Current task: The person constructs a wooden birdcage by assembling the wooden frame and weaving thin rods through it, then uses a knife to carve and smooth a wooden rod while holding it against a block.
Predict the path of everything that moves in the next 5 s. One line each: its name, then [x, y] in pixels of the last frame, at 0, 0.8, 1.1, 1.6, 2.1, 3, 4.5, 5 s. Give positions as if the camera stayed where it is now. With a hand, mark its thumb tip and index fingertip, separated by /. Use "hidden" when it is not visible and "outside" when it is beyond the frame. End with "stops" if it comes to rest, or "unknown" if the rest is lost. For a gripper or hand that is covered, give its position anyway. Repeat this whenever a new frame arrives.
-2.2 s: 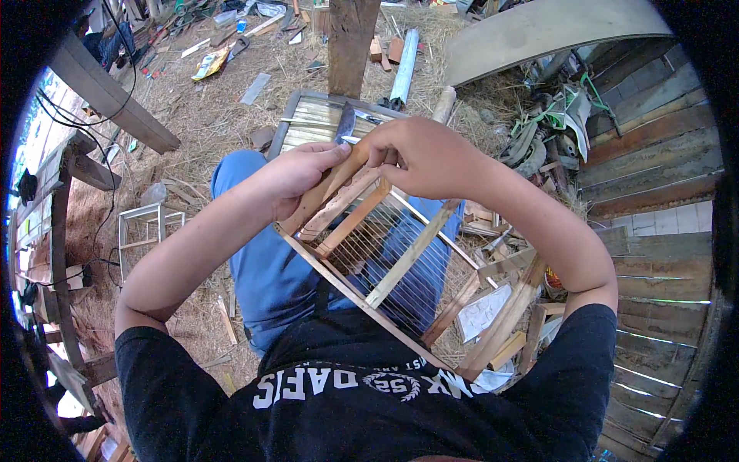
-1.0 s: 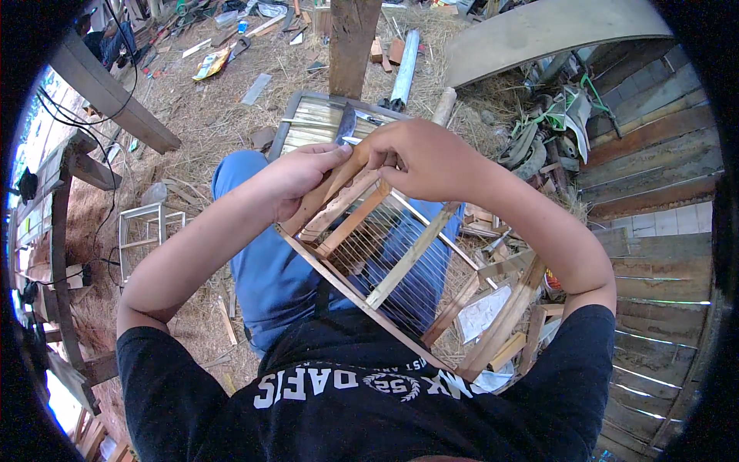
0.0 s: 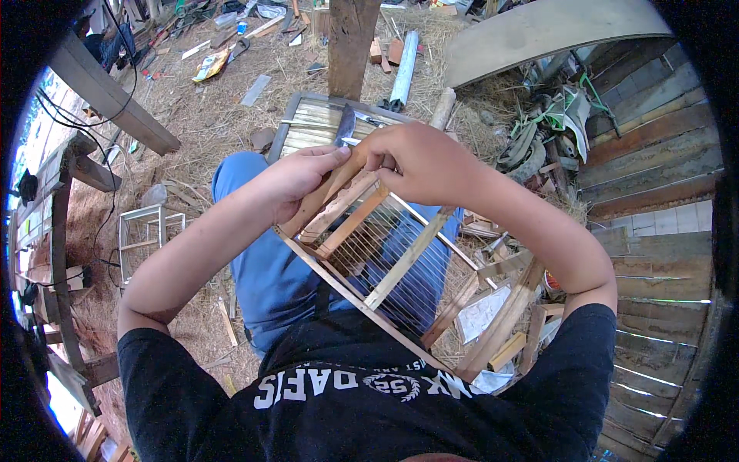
wooden birdcage frame: [405, 258] [405, 260] [405, 261] [408, 259] [409, 256] [338, 185] [224, 210] [218, 219]
large knife with black handle: [345, 125] [345, 125] [345, 125] [345, 125] [345, 125] hidden hidden [332, 148]
left hand: [348, 151]/[361, 165] [349, 151]/[362, 163] [348, 149]/[362, 162] [348, 148]/[361, 164] [350, 150]/[358, 168] [275, 83]/[271, 101] [137, 130]/[139, 151] [133, 131]/[139, 142]
right hand: [381, 171]/[374, 166] [374, 173]/[379, 165] [371, 175]/[380, 167] [377, 172]/[378, 167] [379, 155]/[382, 145] [412, 126]/[411, 136] [309, 210]/[307, 194] [297, 211]/[301, 206]

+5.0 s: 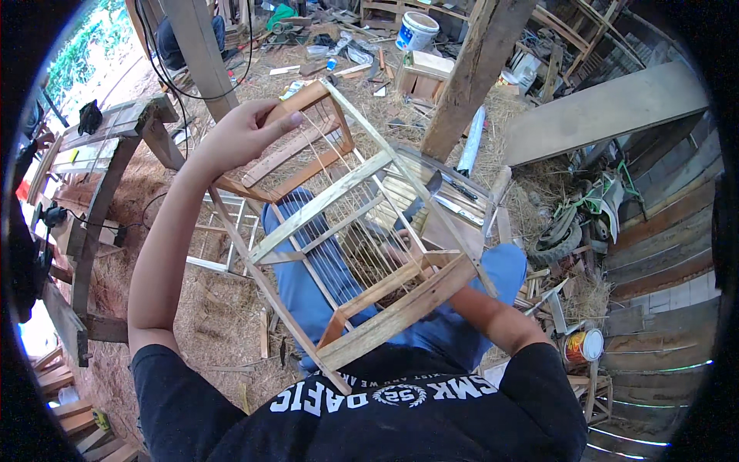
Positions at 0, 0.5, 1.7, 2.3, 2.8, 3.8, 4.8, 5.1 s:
wooden birdcage frame: [341, 225] [364, 234] [403, 193] [445, 189] [473, 183] [473, 183] [473, 183] [462, 183]
large knife with black handle: [424, 199] [428, 199] [521, 199] [526, 213] [529, 228] [523, 224] [524, 218] [552, 208]
thin bamboo rod: hidden hidden hidden hidden [490, 177] [502, 188] stops
left hand: [300, 113]/[283, 127] [315, 138]/[299, 121] [462, 147]/[482, 165] [491, 173]/[516, 171] [483, 177]/[492, 167] [484, 189]/[503, 187] stops
right hand: [389, 244]/[388, 241] [425, 222]/[423, 228] [523, 213]/[513, 212] [523, 224]/[517, 228] [525, 236]/[519, 241] [520, 234]/[513, 239] [520, 235]/[513, 239] [552, 254]/[541, 237]

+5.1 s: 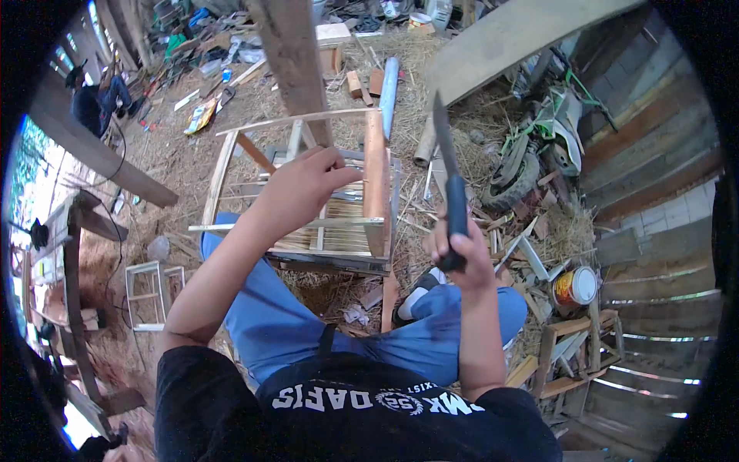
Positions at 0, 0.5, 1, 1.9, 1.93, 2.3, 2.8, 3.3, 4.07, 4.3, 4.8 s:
large knife with black handle: [450, 167] [445, 185] [399, 200] [384, 212] [384, 213] [380, 212] [376, 214] [381, 220] stops
thin bamboo rod: [360, 179] [359, 180] [367, 179] [374, 179] [374, 180] [373, 180] [378, 179] stops
left hand: [330, 183]/[353, 174] [336, 182]/[351, 175] [353, 181]/[357, 176] [367, 184]/[365, 175] [367, 184]/[365, 175] [365, 183]/[366, 175] [372, 181]/[370, 176] [375, 182]/[372, 177] [379, 181]/[381, 175] stops
right hand: [454, 239]/[440, 214] [427, 294]/[418, 260] [386, 307]/[392, 289] [380, 313]/[402, 267] [380, 313]/[402, 267] [376, 314]/[396, 265] [366, 315]/[389, 268] [363, 320]/[390, 276] [376, 321]/[400, 278] [377, 321]/[397, 275] [374, 321]/[394, 274]

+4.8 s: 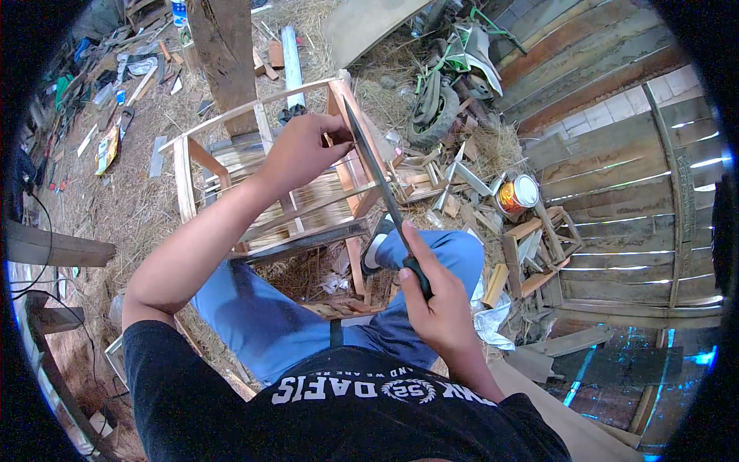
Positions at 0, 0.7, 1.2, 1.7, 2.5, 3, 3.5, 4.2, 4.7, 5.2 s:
large knife with black handle: [380, 181] [378, 174] [375, 167] [369, 151] [368, 162] [370, 158] [371, 166] [375, 162] [371, 156] [373, 154]
right hand: [408, 273]/[410, 226] [404, 270]/[409, 220] [403, 262]/[407, 211] [395, 245]/[402, 195] [400, 257]/[405, 207] [397, 258]/[401, 210] [398, 259]/[401, 213] [394, 255]/[400, 204] [388, 241]/[398, 190] [384, 239]/[393, 190]

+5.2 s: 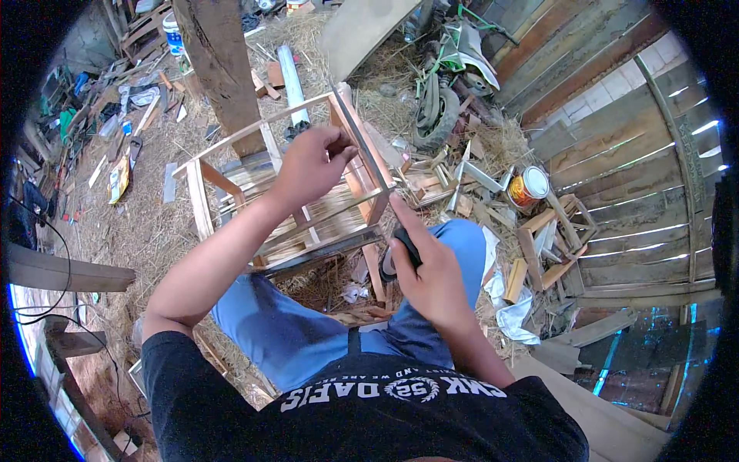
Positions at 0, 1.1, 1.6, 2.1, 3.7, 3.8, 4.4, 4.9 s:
large knife with black handle: [367, 156] [362, 148] [426, 111] [414, 134] [304, 134] stops
right hand: [394, 239]/[397, 190] [382, 227]/[388, 177] [424, 199]/[435, 161] [429, 166]/[426, 163] [365, 118]/[364, 117] [374, 124]/[369, 124] [368, 154]/[365, 149] [367, 157]/[364, 151]

